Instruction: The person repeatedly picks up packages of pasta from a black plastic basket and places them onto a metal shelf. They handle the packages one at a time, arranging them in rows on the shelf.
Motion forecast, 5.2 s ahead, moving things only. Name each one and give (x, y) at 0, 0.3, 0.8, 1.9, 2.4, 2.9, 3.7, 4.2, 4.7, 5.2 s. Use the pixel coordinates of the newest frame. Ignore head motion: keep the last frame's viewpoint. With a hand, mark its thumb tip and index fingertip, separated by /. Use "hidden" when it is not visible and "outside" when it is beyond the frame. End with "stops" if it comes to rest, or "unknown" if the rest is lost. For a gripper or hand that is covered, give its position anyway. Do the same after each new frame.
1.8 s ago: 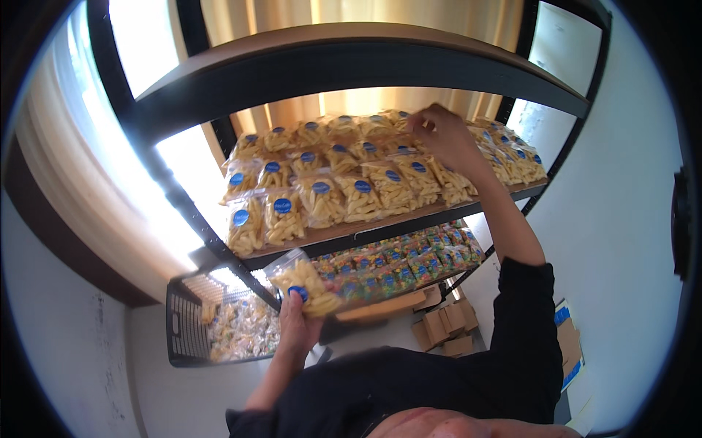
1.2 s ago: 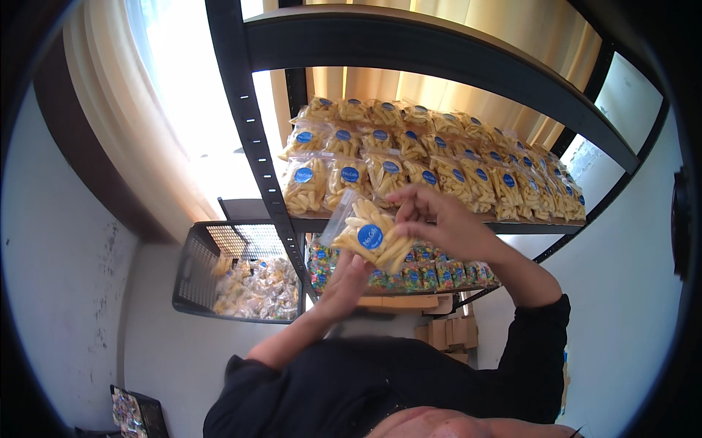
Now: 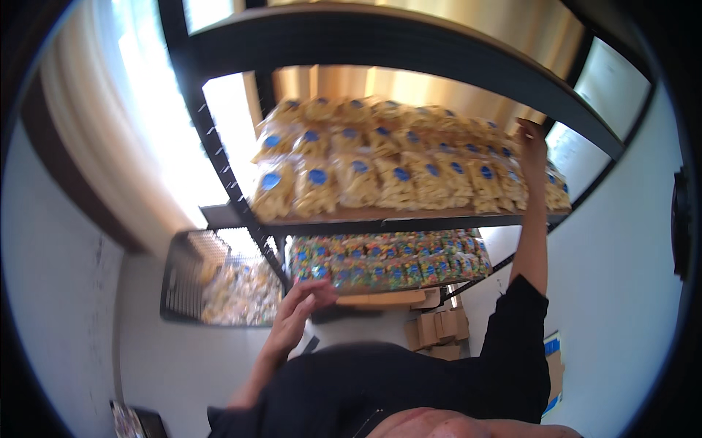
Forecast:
left hand: (312, 298)/(324, 282) (278, 331)/(308, 302) (102, 429)/outside (72, 311)/(87, 295) (184, 288)/(191, 287) (199, 298)/(205, 300) (202, 296)/(208, 301) (200, 304)/(203, 305) (212, 292)/(214, 293) (209, 294)/(215, 296)
right hand: (520, 129)/(518, 121) (498, 188)/(496, 178) (353, 256)/(349, 249) (237, 279)/(234, 276) (268, 284)/(267, 283) (267, 287)/(269, 289) (232, 297)/(228, 291) (259, 299)/(259, 297) (222, 297)/(230, 296) (222, 290)/(220, 294)

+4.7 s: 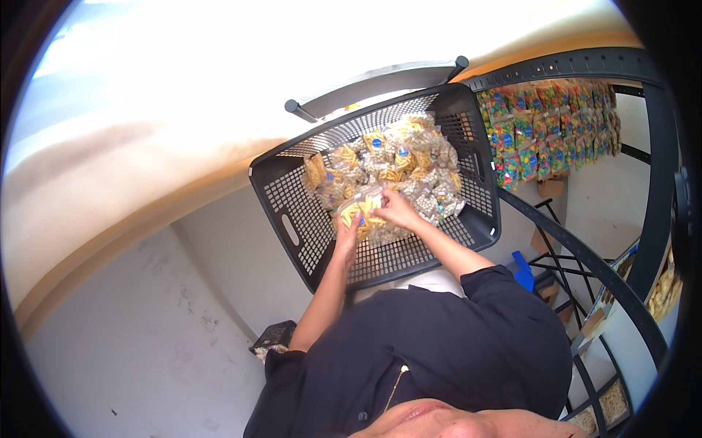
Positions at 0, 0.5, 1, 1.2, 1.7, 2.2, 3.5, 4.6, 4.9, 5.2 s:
pasta bag with blue label: (350, 217) (356, 223) (351, 230) (349, 229) (338, 236) (323, 251) (292, 248) (298, 261) (291, 250) (310, 238)
pasta bag with blue label: (372, 208) hidden hidden hidden hidden hidden (305, 248) (310, 259) hidden hidden
pasta bag with blue label: hidden hidden hidden (389, 191) (359, 229) (338, 251) (314, 249) (319, 259) hidden hidden
pasta bag with blue label: hidden hidden hidden hidden hidden hidden hidden (360, 198) (366, 206) (382, 251)
left hand: (358, 214)/(354, 208) (362, 225)/(361, 214) (358, 238)/(358, 220) (355, 237)/(356, 221) (343, 245)/(345, 225) (327, 260)/(331, 242) (288, 257)/(307, 236) (296, 271)/(310, 251) (289, 262)/(306, 238) (315, 253)/(320, 229)
right hand: (372, 210)/(377, 200) (371, 203)/(365, 206) (395, 186)/(391, 183) (389, 190)/(389, 183) (357, 213)/(356, 209) (390, 188)/(390, 180) (366, 228)/(358, 223) (369, 199)/(375, 199) (381, 206)/(386, 203) (392, 244)/(400, 230)

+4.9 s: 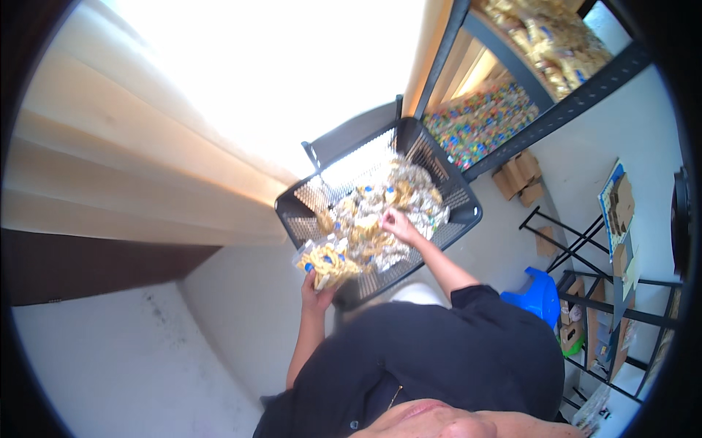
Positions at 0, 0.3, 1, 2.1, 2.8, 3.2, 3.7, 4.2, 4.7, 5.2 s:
pasta bag with blue label: (313, 264) (327, 245) (470, 249) (565, 182) (534, 144) (545, 128) (553, 123) (548, 126) (539, 141) (534, 141)
pasta bag with blue label: hidden hidden hidden hidden hidden hidden hidden (553, 128) (546, 143) hidden
pasta bag with blue label: hidden hidden hidden hidden hidden hidden hidden (552, 131) (547, 146) (541, 145)
pasta bag with blue label: (346, 262) hidden hidden (572, 196) (542, 153) (550, 134) (556, 128) (557, 133) (563, 145) (620, 85)
pasta bag with blue label: (369, 226) (387, 239) (514, 267) (589, 199) (626, 76) (602, 28) (588, 25) stops
left hand: (311, 271)/(324, 256) (332, 254)/(334, 240) (469, 257)/(477, 253) (569, 182)/(568, 185) (537, 147)/(533, 144) (550, 130)/(542, 125) (559, 127)/(550, 122) (552, 130)/(549, 123) (546, 156)/(540, 145) (536, 150)/(529, 146)
right hand: (381, 224)/(384, 221) (393, 231)/(397, 221) (498, 294)/(506, 270) (585, 212)/(587, 202) (622, 88)/(620, 76) (600, 33)/(596, 21) (585, 27)/(578, 14) (623, 92)/(618, 84) (581, 149)/(576, 140) (626, 94)/(624, 87)

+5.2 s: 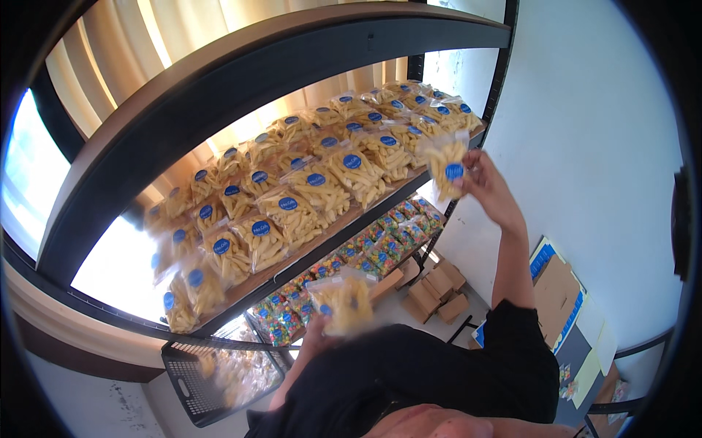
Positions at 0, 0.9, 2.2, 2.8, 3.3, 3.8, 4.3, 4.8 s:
pasta bag with blue label: (331, 306) (329, 305) (336, 324) (340, 306) (359, 301) (296, 313) (236, 341) (227, 364)
pasta bag with blue label: hidden hidden hidden hidden hidden (304, 293) (234, 299) (190, 213)
pasta bag with blue label: (358, 300) (351, 292) (427, 156) (427, 80) (417, 84) hidden hidden hidden
pasta bag with blue label: (446, 166) (402, 90) (404, 85) (404, 85) (404, 85) hidden hidden hidden
left hand: (321, 319)/(333, 310) (326, 313)/(331, 301) (339, 346)/(347, 306) (348, 318)/(350, 286) (371, 318)/(359, 279) (326, 327)/(302, 293) (255, 356)/(228, 326) (236, 379)/(220, 357)
right hand: (455, 179)/(459, 161) (410, 80)/(416, 74) (437, 171)/(435, 153) (431, 75)/(440, 74) (429, 78)/(423, 68) (328, 327)/(291, 284) (253, 323)/(228, 267) (190, 217)/(195, 196)

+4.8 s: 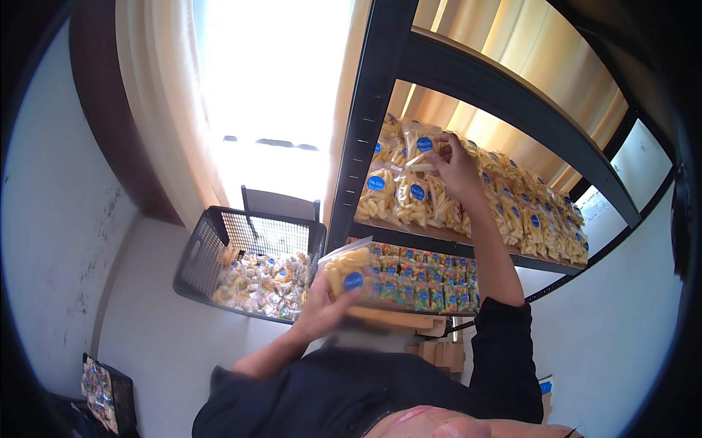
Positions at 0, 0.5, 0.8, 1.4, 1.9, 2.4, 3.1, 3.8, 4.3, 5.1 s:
pasta bag with blue label: (349, 272) (343, 258) (375, 227) (456, 169) (453, 171) (453, 171) (453, 171) hidden hidden hidden
left hand: (359, 289)/(355, 261) (343, 270)/(339, 243) (350, 274)/(345, 235) (314, 286)/(320, 262) (323, 308)/(333, 296) (405, 383)/(412, 374) (302, 386)/(321, 370) (189, 319)/(197, 312) (200, 300)/(205, 314) (218, 273)/(224, 274)
right hand: (428, 151)/(435, 142) (375, 255)/(379, 224) (390, 243)/(401, 201) (461, 162)/(472, 159) (456, 258)/(458, 251) (444, 358)/(444, 354) (384, 376)/(383, 370) (269, 327)/(271, 321) (285, 300)/(285, 298) (290, 293)/(290, 290)

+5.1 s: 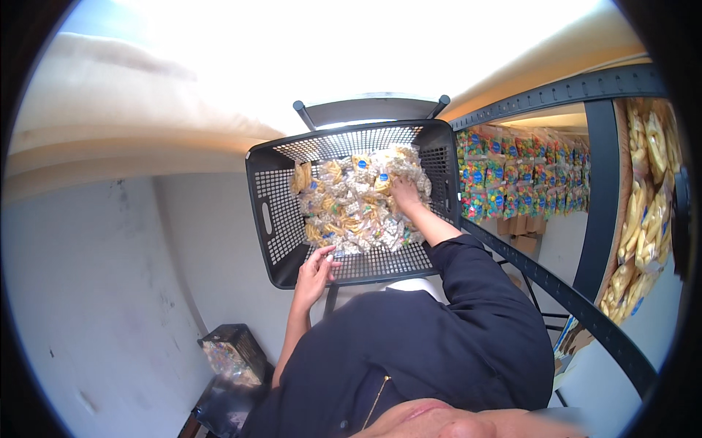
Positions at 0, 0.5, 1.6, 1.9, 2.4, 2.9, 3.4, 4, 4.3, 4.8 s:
pasta bag with blue label: hidden (373, 192) (342, 218) (361, 212) (356, 208) (369, 223) (360, 249) (325, 274) (323, 290) (321, 298)
pasta bag with blue label: hidden (360, 215) (320, 228) (331, 228) (345, 197) (359, 197) (355, 213) (324, 239) (328, 268) (327, 284)
left hand: (330, 256)/(333, 247) (346, 232)/(346, 225) (315, 218)/(331, 219) (326, 217)/(343, 215) (360, 218)/(353, 200) (356, 212)/(362, 197) (354, 240)/(361, 220) (331, 278)/(333, 262) (328, 300)/(332, 289) (322, 313)/(329, 300)
right hand: (394, 195)/(392, 189) (387, 208)/(378, 202) (344, 239)/(350, 224) (366, 224)/(371, 212) (364, 222)/(365, 217) (374, 221)/(379, 216) (369, 241)/(370, 238) (352, 283)/(355, 276) (346, 297)/(351, 291) (341, 304)/(348, 300)

